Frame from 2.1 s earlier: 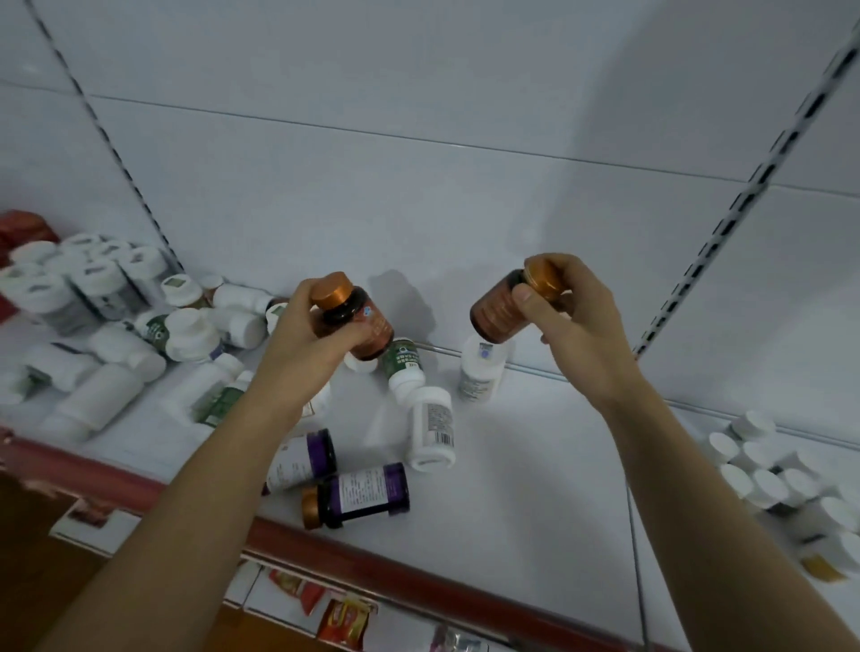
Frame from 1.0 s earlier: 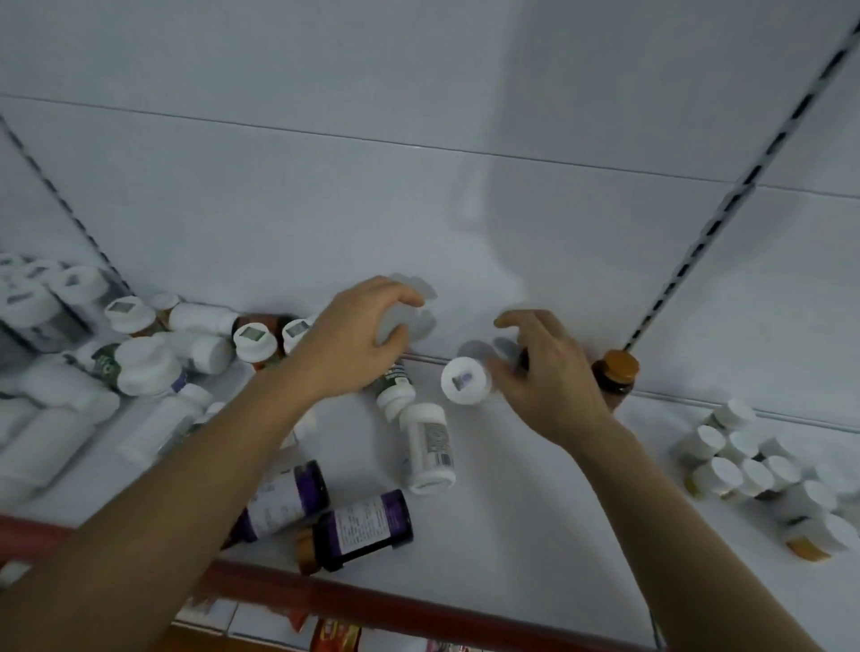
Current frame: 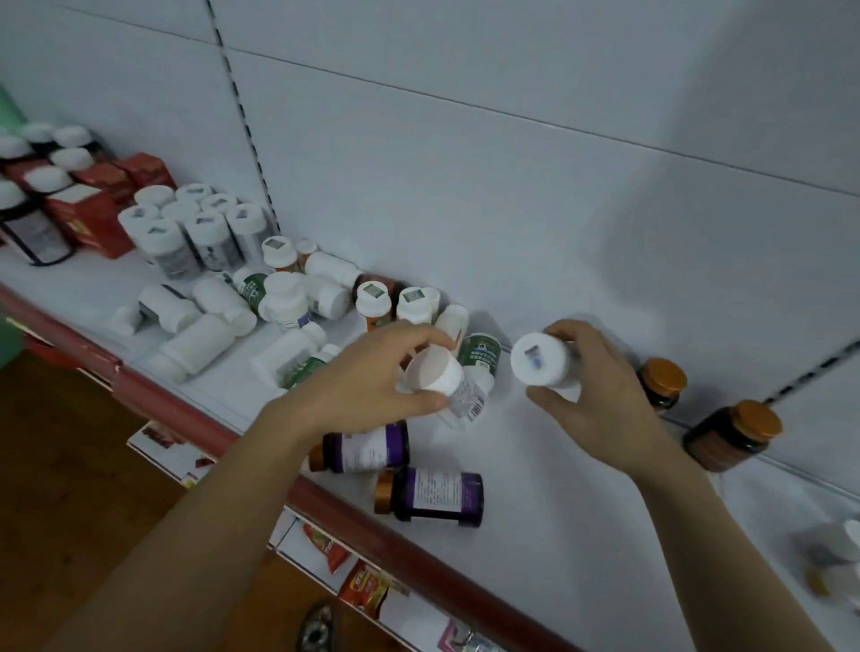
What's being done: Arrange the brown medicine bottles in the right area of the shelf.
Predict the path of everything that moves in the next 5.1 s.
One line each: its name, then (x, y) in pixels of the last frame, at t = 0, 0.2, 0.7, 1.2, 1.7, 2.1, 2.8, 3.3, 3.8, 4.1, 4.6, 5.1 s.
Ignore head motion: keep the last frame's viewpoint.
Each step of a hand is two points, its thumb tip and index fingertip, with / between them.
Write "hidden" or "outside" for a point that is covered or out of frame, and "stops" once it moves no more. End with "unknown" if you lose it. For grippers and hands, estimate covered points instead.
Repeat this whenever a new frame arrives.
wide white jar with blue lid sticker: (543, 360) (497, 289) (215, 210) (177, 256) stops
wide white jar with plain lid: (445, 382) (351, 306) (68, 242) (116, 257) stops
small white bottle with dark label: (128, 320) (128, 320) (128, 320) (128, 320) (98, 293) (117, 232) (635, 473) (797, 537) stops
small white bottle: hidden hidden hidden hidden hidden (287, 242) (850, 587) outside hidden hidden hidden hidden
purple bottle with orange cap: (363, 449) (363, 449) (363, 449) (363, 449) (363, 449) (363, 449) (363, 449) (363, 449) (363, 449) (357, 433) (466, 365) (444, 356)
purple bottle with orange cap: (431, 495) (431, 495) (431, 495) (431, 495) (431, 495) (431, 495) (431, 495) (431, 495) (431, 495) (433, 461) (551, 363) (556, 345)
left hand: (447, 398)/(456, 348) (363, 314)/(361, 269) (85, 245)/(51, 208) (100, 270)/(83, 241) (110, 306)/(101, 269) (130, 245)/(127, 198) (636, 491)/(665, 474) (765, 573)/(790, 494) (368, 398)/(375, 372) (343, 475)/(360, 418) (478, 358)/(489, 328) (453, 346)/(465, 317)
right hand: (528, 390)/(545, 340) (472, 312)/(502, 269) (189, 232)/(203, 186) (186, 263)/(185, 237) (185, 281)/(209, 267) (280, 259)/(284, 219) (821, 580)/(849, 579) outside (438, 503)/(444, 440) (412, 490)/(418, 434) (536, 361)/(556, 329) (486, 386)/(509, 358)

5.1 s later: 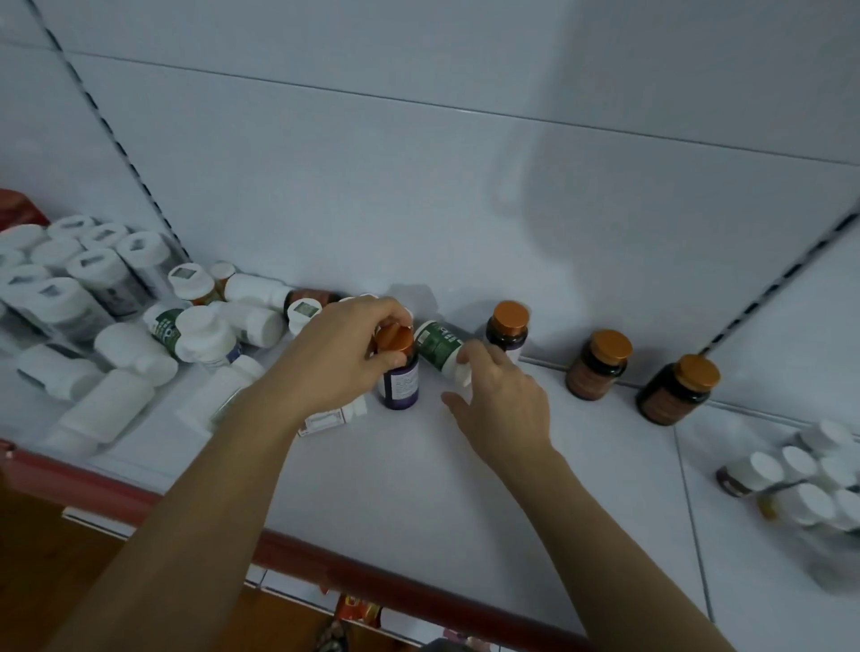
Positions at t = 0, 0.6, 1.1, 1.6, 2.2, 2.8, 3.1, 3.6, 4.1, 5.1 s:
purple bottle with orange cap: (396, 367) (464, 340) stops
white bottle with green label: (443, 351) (568, 385) (593, 386) stops
white bottle with orange and white label: (336, 415) (336, 415) (336, 415) (320, 405) (493, 412) (567, 417) stops
white bottle with orange-edged label: (396, 340) (396, 340) (396, 340) (389, 335) (609, 417) (650, 409) (642, 404) stops
white bottle with dark green label: (250, 417) (250, 417) (250, 417) (250, 417) (250, 417) (250, 417) (261, 401) (280, 375) (501, 390) (549, 392)
white bottle with red-lined label and lid sticker: (354, 326) (354, 326) (354, 326) (354, 326) (354, 326) (354, 326) (354, 326) (362, 323) (652, 441) (649, 448)
white bottle with pale label: (218, 395) (218, 395) (218, 395) (218, 395) (218, 395) (218, 395) (218, 395) (218, 395) (218, 395) (251, 369)
left hand: (403, 356)/(411, 324) (468, 334)/(477, 310) (325, 370)/(334, 356) (322, 426)/(323, 389) (501, 438)/(510, 389) (478, 428)/(481, 399) (297, 399)/(287, 372) (296, 395)/(298, 346) (507, 412)/(517, 361) (254, 365)/(261, 341)
right hand: (445, 389)/(463, 356) (559, 370)/(584, 355) (445, 372)/(444, 353) (369, 344)/(391, 320) (569, 431)/(638, 396) (625, 407)/(643, 376) (454, 334)/(448, 305) (360, 324)/(359, 295) (680, 402)/(721, 397) (335, 305)/(339, 284)

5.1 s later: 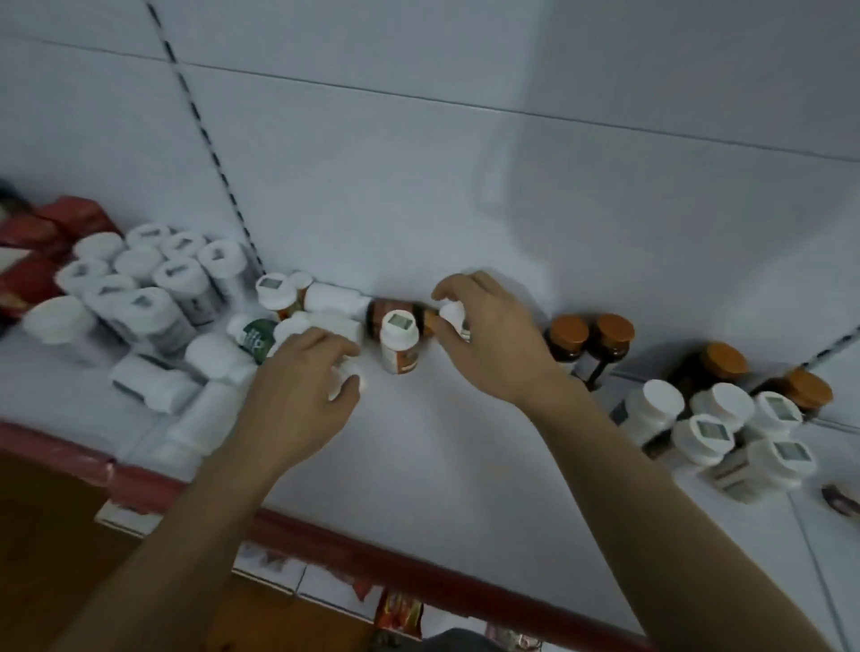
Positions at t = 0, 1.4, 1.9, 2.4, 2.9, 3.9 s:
white bottle with orange label and lid sticker: (399, 340) (788, 518) (793, 520) hidden hidden hidden
white bottle with pale label: (343, 382) (649, 457) hidden hidden hidden (637, 455)
tall white bottle: (206, 418) (206, 418) (206, 418) (224, 405) (187, 394) (562, 436)
large white bottle with blue label patch: (291, 346) (291, 346) (291, 346) (291, 346) (300, 347) (717, 449)
left hand: (355, 379)/(355, 354) (653, 482)/(661, 436) (339, 419)/(329, 387) (244, 420)/(223, 374) (217, 402)/(204, 363) (563, 469)/(570, 407)
right hand: (437, 319)/(438, 297) (773, 478)/(804, 495) (503, 342)/(508, 337) (381, 344)/(391, 294) (282, 350)/(286, 303) (732, 437)/(737, 400)

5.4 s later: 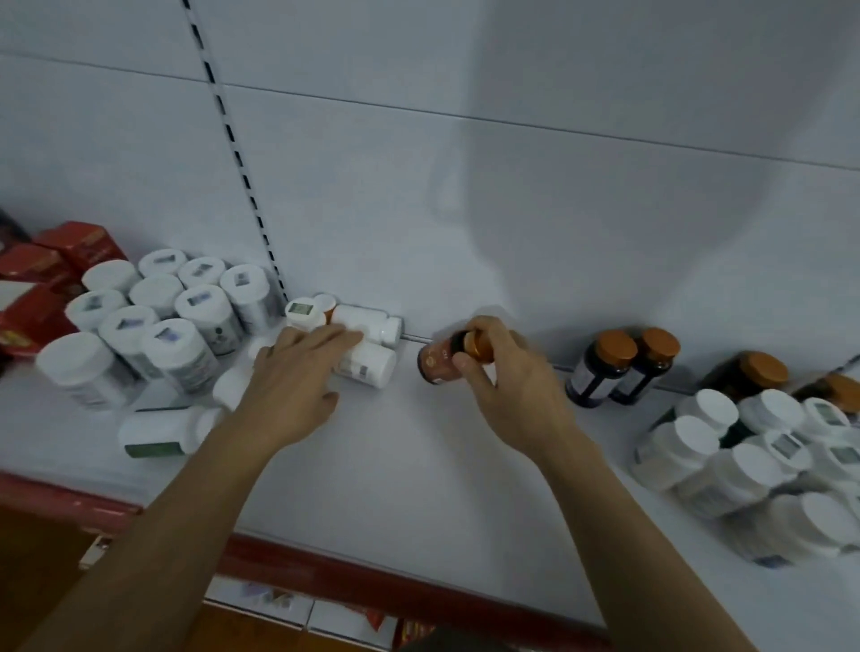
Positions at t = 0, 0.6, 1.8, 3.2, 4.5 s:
brown bottle with orange cap: (453, 355) hidden (541, 351) stops
small white bottle with yellow label: hidden (487, 342) (460, 352) outside hidden
small white-capped bottle with orange label: (324, 307) (324, 307) (331, 313) outside hidden
white bottle with small blue label: (232, 386) (232, 386) (232, 386) hidden (279, 399)
white bottle with printed label: (363, 362) (363, 362) (363, 362) hidden (377, 390)
left hand: (333, 387)/(354, 331) (370, 378)/(373, 345) (336, 325)/(334, 310) outside (288, 409)/(256, 353)
right hand: (459, 357)/(471, 329) (492, 324)/(497, 298) (457, 358)/(458, 327) outside (387, 407)/(365, 364)

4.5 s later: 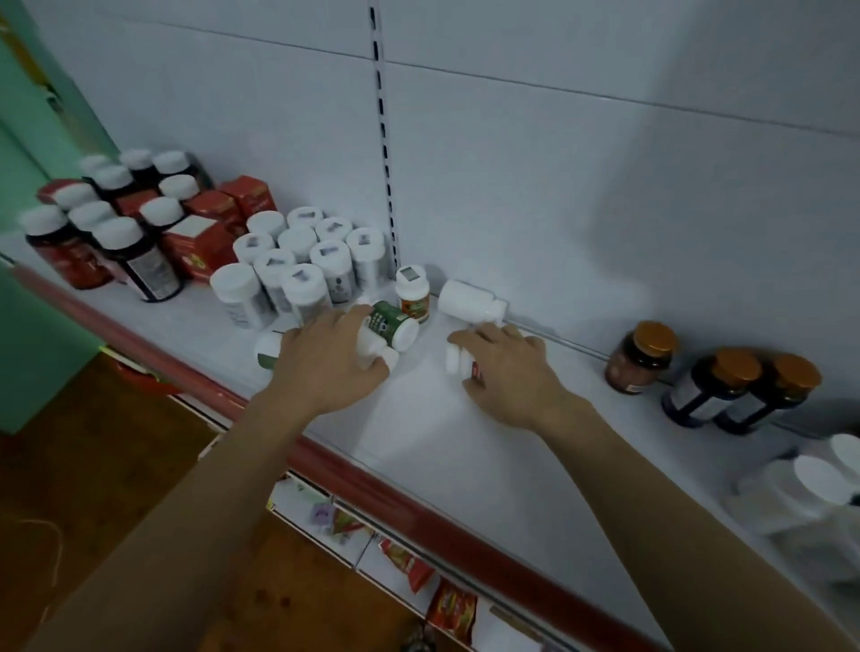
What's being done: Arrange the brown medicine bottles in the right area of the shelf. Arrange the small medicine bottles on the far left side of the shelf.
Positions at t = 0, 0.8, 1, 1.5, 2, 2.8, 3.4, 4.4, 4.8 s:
white bottle with small blue label: (375, 350) (588, 404) (685, 468) (725, 501) stops
white bottle with printed label: (464, 358) (736, 430) (758, 430) (788, 429) stops
white bottle with green and white label: (271, 348) (271, 348) (271, 348) (271, 348) (308, 356) (508, 348) (719, 484) stops
white bottle with bright green label: (390, 324) (390, 324) (390, 324) (390, 324) (371, 313) (643, 360) (727, 438) stops
white bottle with orange-green label and lid sticker: (413, 292) (413, 292) (413, 292) (413, 292) (413, 292) (413, 292) (413, 292) (418, 302) (553, 369)
plain white bottle: (472, 302) (472, 302) (472, 302) (472, 302) (472, 302) (472, 302) (472, 302) (517, 306) (667, 384)
left hand: (383, 358)/(365, 305) (601, 437)/(600, 393) (693, 504)/(698, 444) (464, 376)/(475, 343) (299, 386)/(331, 350) (517, 369)/(523, 330) (532, 351)/(558, 317) (420, 317)/(430, 272) (553, 388)/(565, 335)
right hand: (469, 377)/(455, 333) (733, 423)/(759, 396) (773, 417)/(804, 401) (651, 360)/(662, 340) (383, 337)/(402, 318) (610, 387)/(657, 339) (715, 387)/(729, 376) (524, 306)/(538, 287) (660, 375)/(667, 361)

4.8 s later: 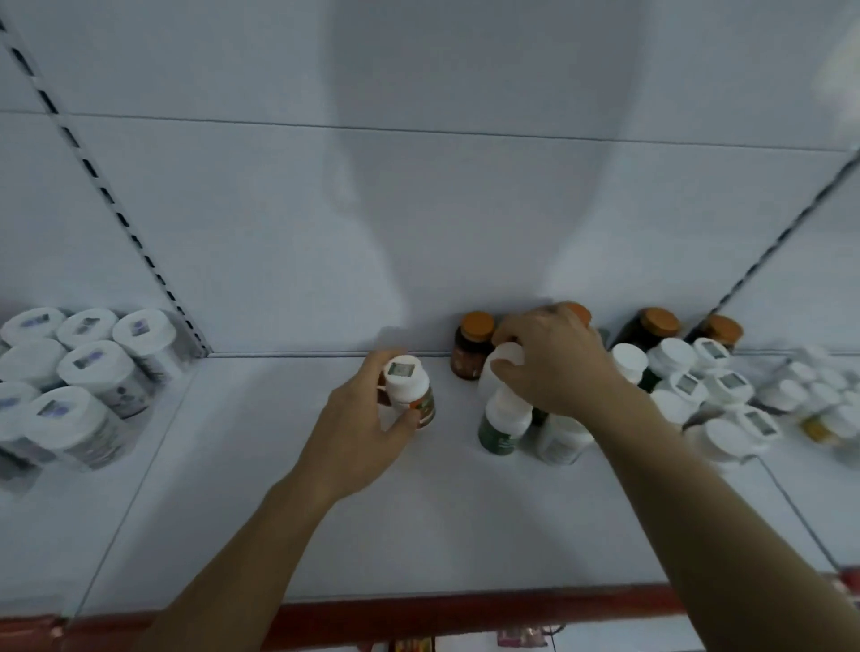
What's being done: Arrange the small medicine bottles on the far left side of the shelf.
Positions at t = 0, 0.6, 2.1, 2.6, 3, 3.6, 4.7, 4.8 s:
brown bottle with orange cap: (649, 328) (649, 328) (649, 328) (649, 328) (649, 328) (649, 328) (582, 271) (525, 290)
brown bottle with orange cap: (718, 332) (718, 332) (718, 332) (718, 332) (718, 332) (708, 328) (614, 292) (561, 306)
purple bottle with orange cap: (530, 346) (530, 346) (436, 338) (339, 389) (338, 379) stops
purple bottle with orange cap: (574, 316) (574, 316) (478, 306) (358, 342) (368, 338) stops
brown bottle with orange cap: (472, 345) (472, 345) (472, 345) (472, 345) (472, 345) (515, 332) (468, 333) (436, 369)
white bottle with orange-green label and lid sticker: (408, 390) (491, 422) (511, 425) stops
plain white bottle: (501, 368) (519, 372) stops
left hand: (415, 408)/(407, 354) (501, 451)/(475, 385) (378, 419)/(379, 407) (305, 476)/(309, 461) (429, 444)/(446, 425) (549, 341)/(540, 329) (505, 338)/(490, 315) (473, 375)/(455, 350)
right hand: (494, 357)/(494, 342) (588, 360)/(582, 340) (440, 315)/(451, 299) (324, 396)/(324, 322) (525, 336)/(533, 283) (725, 323)/(705, 325) (622, 245)/(633, 250) (552, 264)/(565, 268)

